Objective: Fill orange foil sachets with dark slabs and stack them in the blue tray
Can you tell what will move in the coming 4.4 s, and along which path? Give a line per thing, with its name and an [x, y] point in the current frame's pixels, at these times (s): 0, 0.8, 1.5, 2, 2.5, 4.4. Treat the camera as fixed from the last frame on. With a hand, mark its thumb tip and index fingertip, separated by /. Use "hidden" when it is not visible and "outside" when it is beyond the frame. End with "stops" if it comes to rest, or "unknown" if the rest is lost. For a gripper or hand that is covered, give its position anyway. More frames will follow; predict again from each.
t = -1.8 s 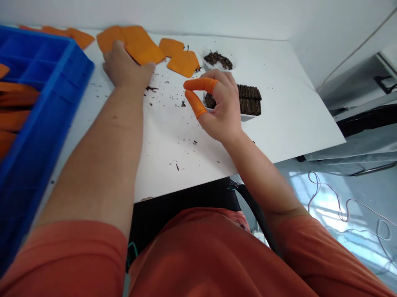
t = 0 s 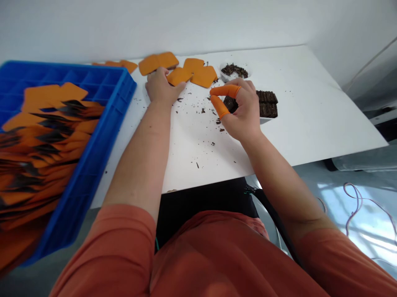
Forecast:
orange foil sachet: [179, 76] [179, 75] [179, 65] [186, 74] [196, 80] [208, 83]
left hand: [183, 86]/[170, 75] [182, 86]/[168, 74] [180, 81]/[155, 50] [186, 91]/[162, 61] [198, 102]/[162, 65] [190, 93]/[192, 97]
right hand: [211, 98]/[209, 95] [212, 98]/[208, 95] [211, 99]/[208, 95] [209, 99]/[207, 95] [211, 97]/[214, 80] [218, 88]/[216, 100]

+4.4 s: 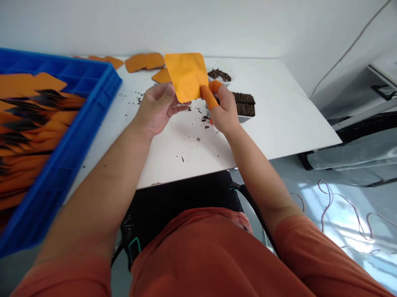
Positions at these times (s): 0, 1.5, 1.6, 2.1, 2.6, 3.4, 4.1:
orange foil sachet: [187, 76] [181, 88] [180, 92] [180, 96] [179, 97] [186, 105] [194, 103]
left hand: [175, 88]/[178, 95] [184, 97]/[181, 97] [186, 98]/[183, 97] [189, 104]/[187, 100] [188, 103]/[185, 97] [182, 108]/[172, 111] [201, 115]/[188, 86]
right hand: [201, 87]/[201, 99] [196, 96]/[198, 106] [193, 101]/[197, 109] [195, 100]/[198, 108] [192, 105]/[197, 106] [183, 122]/[180, 92] [191, 108]/[184, 92]

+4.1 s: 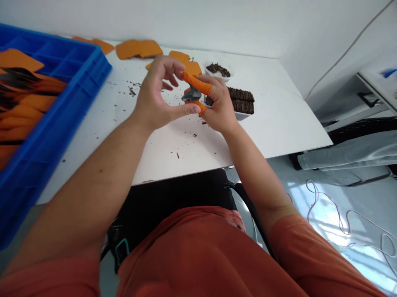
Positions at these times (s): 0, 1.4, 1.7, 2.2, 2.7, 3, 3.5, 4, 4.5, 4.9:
orange foil sachet: [192, 96] [186, 96] [184, 91] [182, 93] [183, 90] [179, 90] [180, 90] [182, 94] stops
dark slab: hidden hidden hidden hidden hidden hidden hidden hidden [211, 79] [191, 83]
left hand: [200, 109]/[187, 77] [194, 104]/[198, 80] [194, 104]/[193, 82] [189, 101]/[188, 86] [191, 100]/[188, 86] [189, 99]/[183, 83] [189, 102]/[187, 86] [198, 106]/[187, 90] [195, 110]/[187, 88] [196, 113]/[186, 84]
right hand: [188, 102]/[181, 84] [185, 110]/[182, 78] [183, 107]/[178, 71] [220, 87]/[220, 82] [215, 109]/[210, 89] [211, 103]/[205, 91] [212, 101]/[212, 91] [210, 103]/[206, 91] [213, 83]/[210, 71] [197, 86]/[188, 67]

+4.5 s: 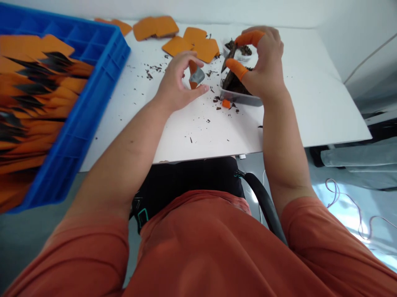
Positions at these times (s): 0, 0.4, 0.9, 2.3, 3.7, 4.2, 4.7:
orange foil sachet: [196, 76] [195, 78] [194, 79] [196, 78] [197, 89] [195, 82] [197, 82]
dark slab: [229, 57] [207, 61] [205, 71] [207, 69] [209, 76] [206, 74] [206, 71]
left hand: [210, 93]/[202, 69] [210, 97]/[202, 65] [211, 102]/[201, 75] [210, 101]/[199, 75] [211, 102]/[207, 79] [213, 101]/[204, 64] [216, 105]/[208, 64]
right hand: [231, 61]/[228, 47] [213, 65]/[204, 42] [203, 86]/[202, 52] [215, 63]/[211, 65] [210, 70]/[210, 62] [212, 65]/[211, 61] [205, 77]/[207, 63]

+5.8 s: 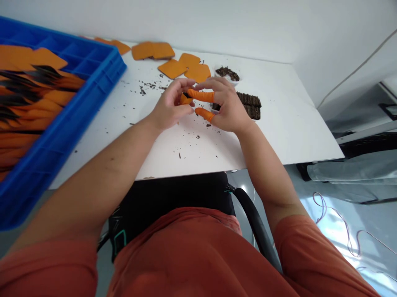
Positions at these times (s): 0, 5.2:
right hand: [198, 111]/[189, 102] [204, 97]/[194, 87]

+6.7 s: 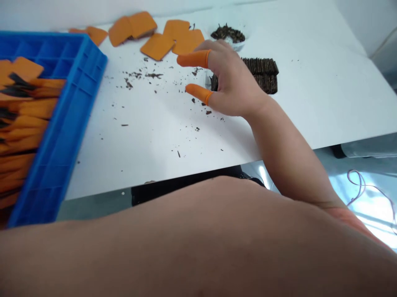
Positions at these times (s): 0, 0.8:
right hand: [191, 87]/[177, 69] [209, 69]/[208, 56]

